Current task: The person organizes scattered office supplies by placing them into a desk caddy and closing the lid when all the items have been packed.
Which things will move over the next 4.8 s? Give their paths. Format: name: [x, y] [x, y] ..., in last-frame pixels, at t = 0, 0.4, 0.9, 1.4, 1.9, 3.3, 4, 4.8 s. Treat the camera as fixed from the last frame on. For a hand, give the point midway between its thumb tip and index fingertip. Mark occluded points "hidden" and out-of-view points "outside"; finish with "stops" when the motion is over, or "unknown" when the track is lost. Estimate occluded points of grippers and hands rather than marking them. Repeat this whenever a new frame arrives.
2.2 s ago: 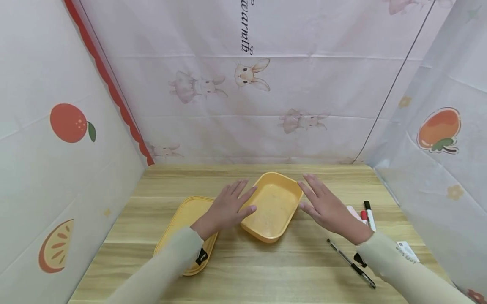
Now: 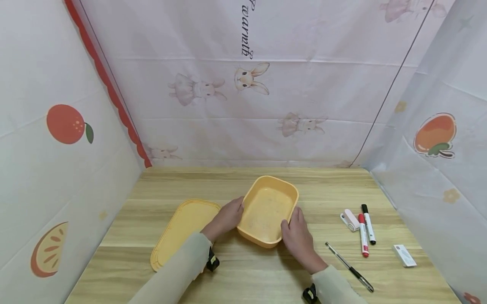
yellow plastic caddy: [268, 211] [267, 215] [267, 220] [266, 226] [265, 233] stops
left hand: [242, 199] [239, 204] [239, 213] [235, 224] [234, 231] [248, 238] unknown
right hand: [285, 213] [288, 212] [286, 215] [286, 218] [284, 223] [335, 220] [354, 234] [358, 244]

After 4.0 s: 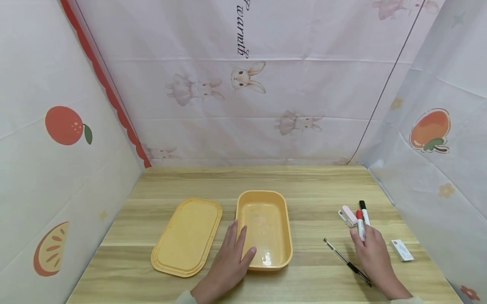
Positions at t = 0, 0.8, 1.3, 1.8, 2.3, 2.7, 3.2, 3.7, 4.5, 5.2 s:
red-capped marker: [361, 231] [362, 231] [363, 232] [365, 231] [363, 222] [352, 209] [334, 200] [303, 200] [267, 209] [259, 217]
right hand: [351, 230] [355, 240] [359, 243] [364, 241] [365, 233] [352, 219] [334, 211] [302, 211] [266, 220] [257, 224]

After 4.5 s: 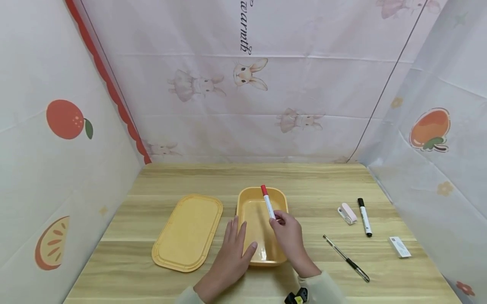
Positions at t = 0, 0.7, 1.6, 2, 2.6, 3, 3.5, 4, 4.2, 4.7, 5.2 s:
red-capped marker: [269, 205] [260, 214] [257, 222] stops
right hand: [267, 216] [258, 221] [254, 233] [254, 222] [263, 203] [285, 194] [321, 195] [352, 205] [357, 209] [366, 219] [365, 223]

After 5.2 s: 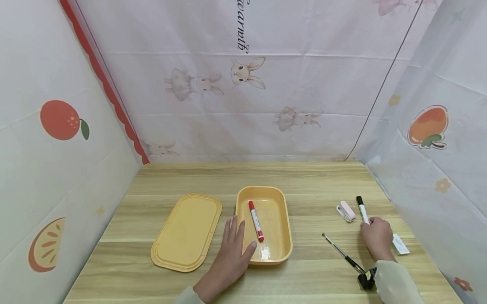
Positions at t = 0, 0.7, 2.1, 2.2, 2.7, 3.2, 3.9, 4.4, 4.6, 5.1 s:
black-capped marker: [364, 215] [367, 216] [324, 190] [320, 189] [297, 196] [275, 203] [264, 210] [262, 214] [261, 218] [259, 219]
right hand: [364, 221] [367, 222] [321, 196] [317, 196] [295, 202] [272, 211] [261, 218] [260, 220] [260, 222] [255, 229]

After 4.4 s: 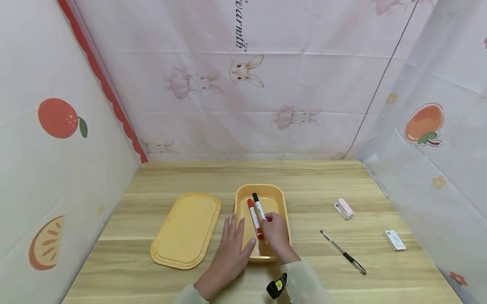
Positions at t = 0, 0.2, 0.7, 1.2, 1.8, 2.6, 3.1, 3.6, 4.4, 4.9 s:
black-capped marker: [261, 212] [260, 216] [258, 217] [251, 219] stops
right hand: [259, 218] [259, 219] [254, 226] [255, 221] [259, 206] [289, 194] [311, 204] [331, 223] [343, 243] [343, 251]

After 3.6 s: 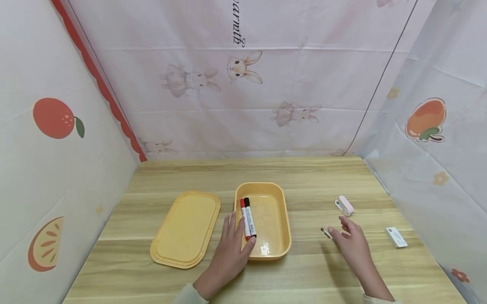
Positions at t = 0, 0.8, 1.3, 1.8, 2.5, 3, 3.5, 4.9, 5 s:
clear pen with black grip: [326, 233] [326, 233] [345, 252] [347, 252] [344, 237] [334, 221] [318, 206] [262, 209] [261, 212]
right hand: [331, 221] [344, 241] [344, 249] [343, 252] [342, 236] [332, 221] [315, 207] [258, 210] [256, 213]

